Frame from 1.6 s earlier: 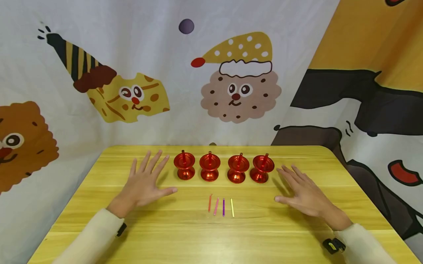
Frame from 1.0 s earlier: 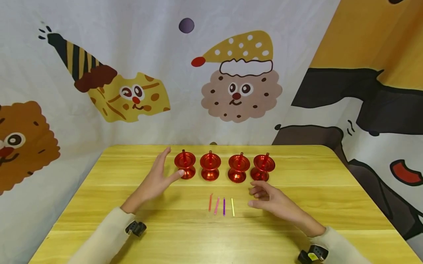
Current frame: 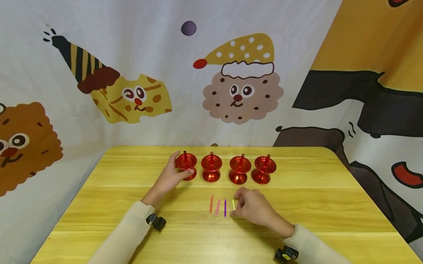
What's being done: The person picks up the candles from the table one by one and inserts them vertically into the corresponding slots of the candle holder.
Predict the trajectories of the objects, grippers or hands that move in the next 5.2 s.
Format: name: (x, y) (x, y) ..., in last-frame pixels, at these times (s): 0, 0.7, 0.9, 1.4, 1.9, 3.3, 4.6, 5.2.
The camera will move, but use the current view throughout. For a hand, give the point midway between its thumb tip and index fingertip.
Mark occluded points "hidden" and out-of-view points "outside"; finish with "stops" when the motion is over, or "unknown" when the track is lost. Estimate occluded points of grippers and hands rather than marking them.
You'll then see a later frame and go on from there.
yellow candle: (234, 207) (232, 207) (233, 206) (233, 203) (227, 194) (189, 150) (184, 153) (183, 152)
right hand: (234, 209) (237, 212) (238, 212) (238, 210) (233, 202) (189, 154) (185, 156) (185, 154)

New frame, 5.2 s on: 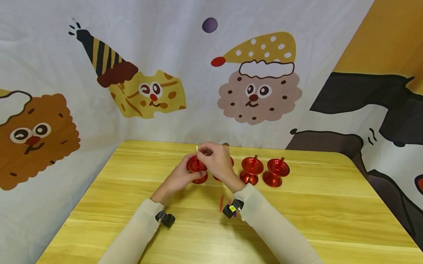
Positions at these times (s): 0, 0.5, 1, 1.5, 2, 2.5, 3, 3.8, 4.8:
purple candle: (236, 213) (236, 213) (236, 213) (236, 213) (236, 213) (236, 213) (237, 207) (238, 205) (236, 203)
right hand: (198, 152) (198, 153) (202, 157) (221, 178) (242, 197) (240, 208) (236, 210) (239, 212) (240, 211)

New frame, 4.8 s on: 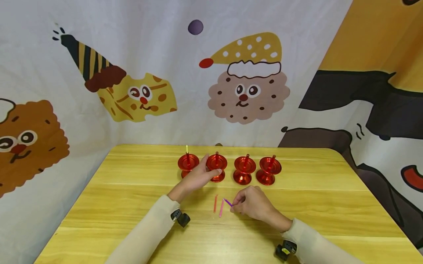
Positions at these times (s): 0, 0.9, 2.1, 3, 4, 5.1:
purple candle: (229, 203) (231, 205) (228, 192) (221, 147) (217, 149) (217, 150)
right hand: (233, 210) (236, 212) (231, 198) (220, 150) (218, 152) (228, 190)

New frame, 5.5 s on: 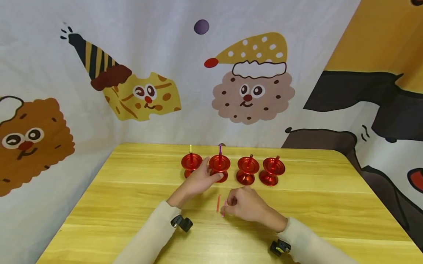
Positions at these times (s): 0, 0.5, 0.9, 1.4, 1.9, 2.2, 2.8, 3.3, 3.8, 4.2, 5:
pink candle: (225, 207) (226, 207) (230, 205) (232, 201) (233, 204) (238, 206) (260, 189) (260, 158) (256, 150) stops
left hand: (216, 165) (225, 179) (239, 172) (247, 166) (248, 164) stops
right hand: (227, 210) (228, 212) (237, 212) (237, 210) (244, 211) (247, 215) (264, 195) (260, 164) (256, 153) stops

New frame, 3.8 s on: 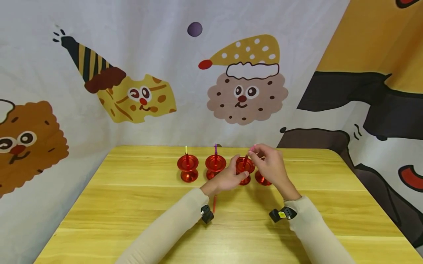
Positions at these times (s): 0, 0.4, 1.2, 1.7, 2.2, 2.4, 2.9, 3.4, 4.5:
left hand: (244, 163) (244, 163) (244, 163) (242, 162) (240, 172) (235, 176) (218, 187) (215, 211) (211, 208)
right hand: (251, 153) (250, 154) (249, 155) (248, 156) (267, 155) (276, 152) (280, 156) (275, 159) (273, 162)

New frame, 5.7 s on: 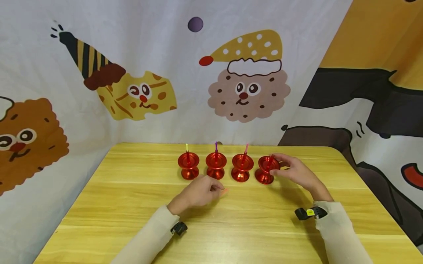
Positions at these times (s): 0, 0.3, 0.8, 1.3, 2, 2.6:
orange-red candle: (224, 191) (227, 184) (243, 171) (264, 159) (273, 152) (274, 154)
left hand: (222, 193) (227, 190) (245, 180) (268, 162) (275, 156) (276, 157)

